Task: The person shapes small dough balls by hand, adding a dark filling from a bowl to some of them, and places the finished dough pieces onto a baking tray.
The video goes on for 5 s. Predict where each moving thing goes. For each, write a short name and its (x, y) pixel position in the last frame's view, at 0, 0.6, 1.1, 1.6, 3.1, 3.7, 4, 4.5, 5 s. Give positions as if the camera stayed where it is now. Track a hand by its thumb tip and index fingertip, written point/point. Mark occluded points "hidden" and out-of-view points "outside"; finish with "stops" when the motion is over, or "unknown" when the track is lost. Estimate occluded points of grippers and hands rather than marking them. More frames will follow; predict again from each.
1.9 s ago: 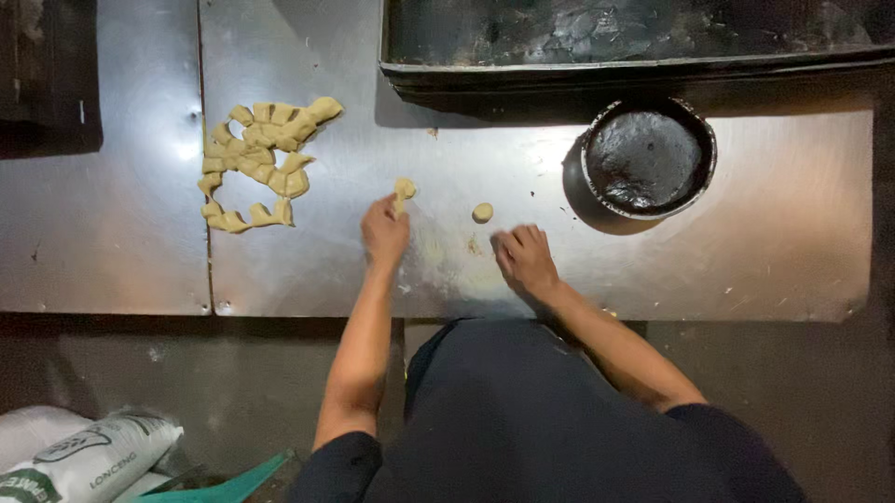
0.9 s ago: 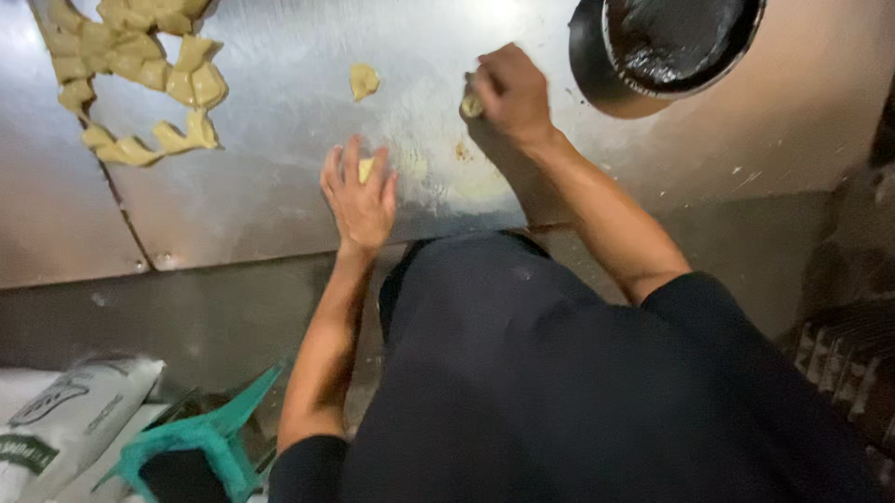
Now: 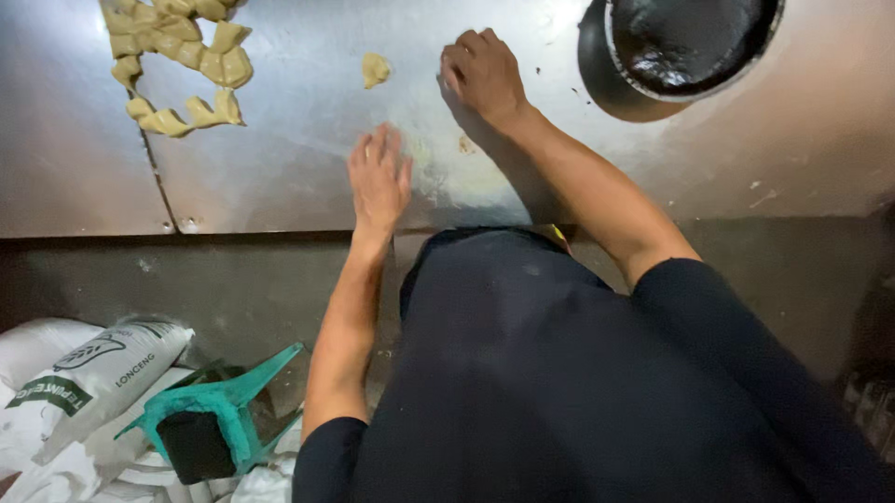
small dough ball: (516, 35) (480, 29) stops
small dough piece: (385, 154) (411, 158) (527, 119) (646, 80) (617, 164) (587, 137) (574, 125) (554, 107) (494, 27)
small dough piece: (375, 68) (375, 68) (375, 68) (375, 68) (375, 68) (406, 112) (399, 130) (387, 159) (377, 200)
left hand: (406, 158)/(397, 133) (412, 150)/(405, 132) (593, 56)/(598, 143) (575, 60)/(597, 69) (587, 156)/(601, 131) (413, 122)/(404, 107) (399, 150)/(395, 139) (388, 167)/(385, 149) (387, 203)/(376, 190)
right hand: (444, 59)/(446, 42) (448, 77)/(452, 50) (724, 191)/(682, 203) (649, 85)/(638, 68) (649, 129)/(648, 109) (535, 132)/(537, 114) (543, 138)/(548, 131) (545, 109)/(553, 98) (600, 140)/(607, 123)

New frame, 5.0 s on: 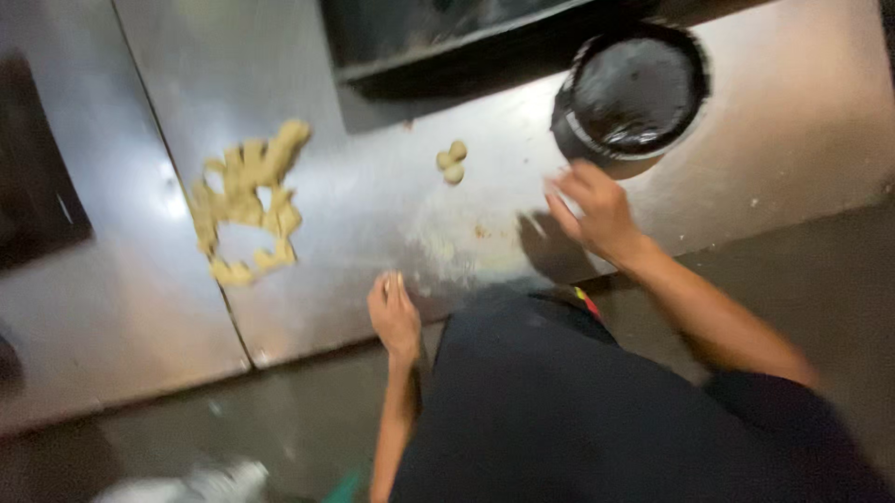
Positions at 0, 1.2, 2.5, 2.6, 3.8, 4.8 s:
small dough ball: (453, 173) (453, 173) (453, 173) (453, 173) (453, 173) (442, 133)
small dough ball: (445, 161) (445, 161) (445, 161) (445, 161) (445, 161) (432, 117)
small dough piece: (457, 149) (457, 149) (457, 149) (457, 149) (457, 149) (445, 104)
small dough piece: (392, 282) (568, 140) (502, 167) (488, 181) hidden hidden
small dough piece: hidden hidden hidden hidden (426, 234) (383, 254)
tapered dough scrap: hidden hidden hidden hidden (452, 246) (416, 223)
left hand: (401, 283)/(391, 274) (478, 139)/(521, 146) (492, 156)/(497, 139) (483, 175)/(492, 159) (447, 244)/(446, 239) (382, 256)/(381, 246)
right hand: (550, 195)/(551, 181) (572, 155)/(558, 151) (497, 180)/(506, 165) (498, 175)/(507, 167) (497, 174)/(491, 165) (444, 114)/(454, 85)

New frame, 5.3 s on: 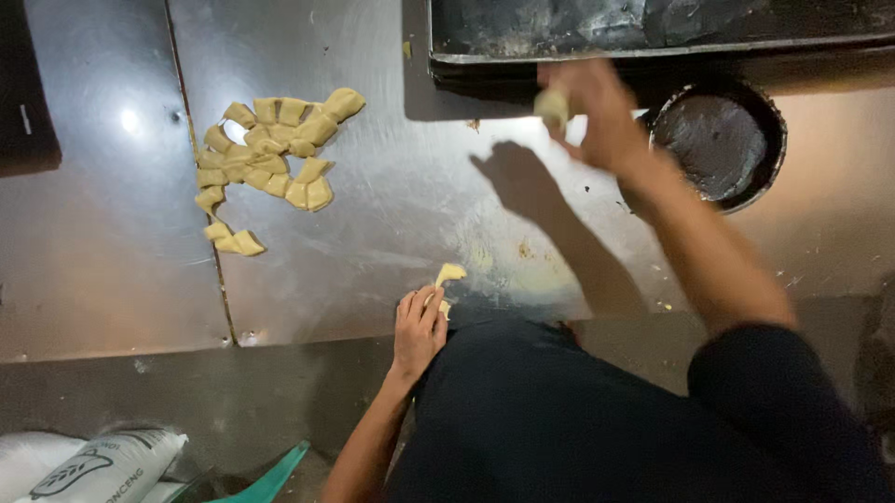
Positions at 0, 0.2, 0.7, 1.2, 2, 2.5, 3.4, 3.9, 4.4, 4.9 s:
small dough ball: (554, 115) (537, 90) (495, 28) (495, 28) (495, 28) hidden hidden hidden hidden hidden
small dough ball: (547, 102) (487, 3) outside outside hidden hidden hidden hidden hidden hidden
small dough piece: (538, 100) (535, 69) outside outside hidden hidden hidden hidden hidden hidden
small dough piece: (442, 306) (436, 293) (478, 284) (461, 290) (657, 305) (671, 198) (695, 248) hidden hidden hidden
tapered dough scrap: (452, 272) (447, 270) (489, 276) (496, 205) stops
small dough piece: (249, 243) (249, 243) (249, 243) (249, 243) (249, 243) (249, 243) (249, 243) (249, 243) (275, 231) hidden
left hand: (442, 312)/(441, 290) (434, 303)/(428, 283) (481, 282)/(489, 273) (458, 286)/(450, 272) (581, 211)/(604, 253) (593, 165)/(608, 168) (642, 231)/(642, 207) (468, 226)/(456, 214) (285, 219)/(277, 213) (440, 247)/(431, 230)
right hand: (542, 120)/(545, 85) (490, 13)/(499, 6) (494, 250)/(487, 247) (541, 244)/(538, 213) (667, 261)/(648, 276) (675, 179)/(657, 179) (680, 257)/(695, 245) (622, 238)/(615, 225) (599, 200)/(595, 183) (556, 218)/(559, 214)

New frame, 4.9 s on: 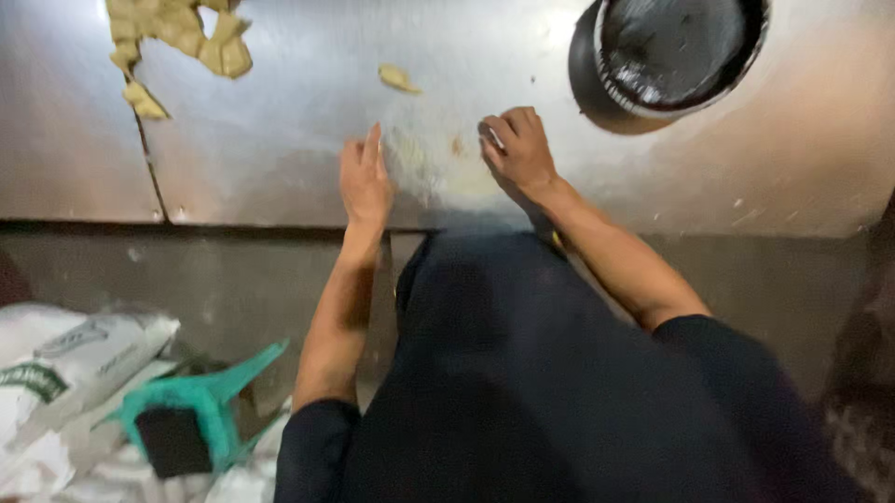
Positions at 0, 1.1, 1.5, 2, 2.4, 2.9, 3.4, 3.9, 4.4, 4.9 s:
small dough piece: hidden (529, 125) (569, 157) (586, 90) (567, 104) (560, 120) (571, 130) hidden hidden hidden
small dough piece: (234, 57) (234, 57) (234, 57) (234, 57) (234, 57) (234, 57) (234, 57) (234, 57) (273, 94) (366, 139)
left hand: (381, 154)/(373, 135) (476, 118)/(492, 138) (488, 81)/(513, 130) (520, 61)/(548, 68) (523, 83)/(548, 84) (532, 121)/(539, 88) (535, 136)/(543, 103) (448, 153)/(438, 130) (290, 86)/(266, 70) (370, 145)/(363, 132)
right hand: (501, 133)/(502, 127) (531, 97)/(518, 119) (562, 147)/(552, 150) (600, 84)/(584, 67) (549, 119)/(563, 106) (575, 180)/(589, 172) (562, 148)/(583, 156) (569, 160)/(564, 141) (541, 138)/(538, 131) (499, 142)/(506, 135)

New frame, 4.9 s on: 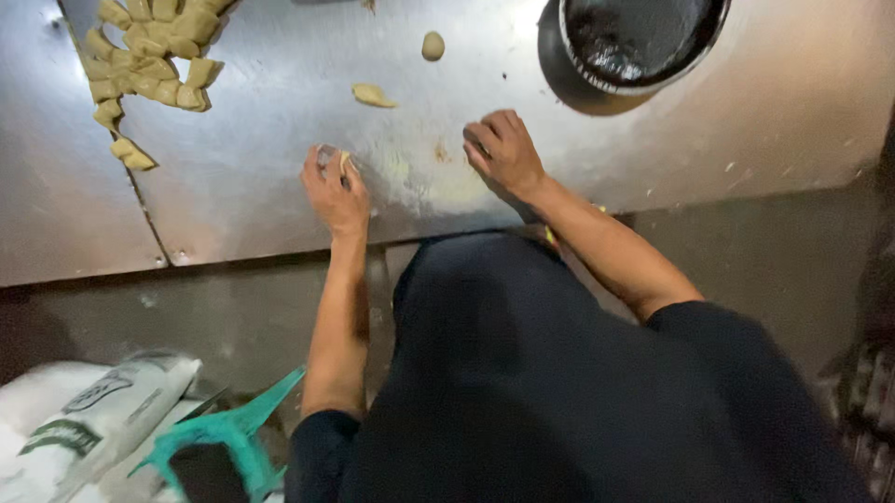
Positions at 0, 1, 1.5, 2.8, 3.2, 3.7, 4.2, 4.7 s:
small dough piece: (343, 163) (328, 188) (659, 199) (580, 113) (595, 133) (552, 171) hidden hidden
small dough piece: (203, 73) (203, 73) (203, 73) (203, 73) (203, 73) (203, 73) (291, 128) (361, 171)
left hand: (349, 168)/(340, 156) (359, 198)/(352, 178) (558, 167)/(558, 169) (513, 90)/(532, 74) (534, 129)/(554, 101) (521, 149)/(514, 97) unknown
right hand: (477, 146)/(482, 137) (419, 83)/(423, 46) (612, 144)/(579, 162) (556, 152)/(575, 126) (576, 167)/(581, 158) (602, 177)/(593, 171) (502, 121)/(501, 116) (508, 147)/(510, 139)

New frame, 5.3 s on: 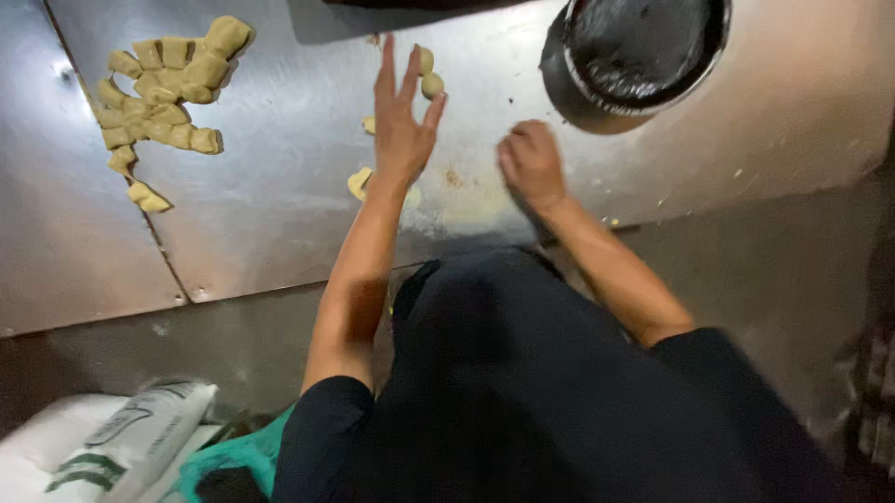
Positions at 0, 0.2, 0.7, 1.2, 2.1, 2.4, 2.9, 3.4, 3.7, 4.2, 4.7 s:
small dough piece: hidden hidden (426, 49) (445, 85) stops
small dough piece: (359, 183) (357, 189) (353, 203) (409, 190) (560, 156) (510, 152) (540, 180) (550, 191) (493, 214) hidden hidden
small dough piece: (148, 197) (148, 197) (148, 197) (148, 197) (148, 197) (148, 197) (148, 197) (148, 197) (148, 197) (174, 200) (262, 234)
left hand: (436, 98)/(410, 54) (387, 172)/(378, 148) (367, 205)/(359, 190) (459, 161)/(502, 221) (519, 116)/(550, 120) (494, 136)/(507, 113) (515, 169)/(519, 129) (512, 193)/(525, 155) (494, 227)/(487, 162) (208, 203)/(172, 198) (278, 227)/(252, 215)
right hand: (497, 162)/(504, 156) (498, 169)/(504, 164) (428, 65)/(429, 52) (578, 273)/(552, 263) (585, 128)/(579, 130) (526, 196)/(538, 174) (548, 202)/(561, 196) (538, 199)/(554, 207) (585, 234)/(568, 222) (534, 194)/(529, 175) (496, 168)/(492, 154)

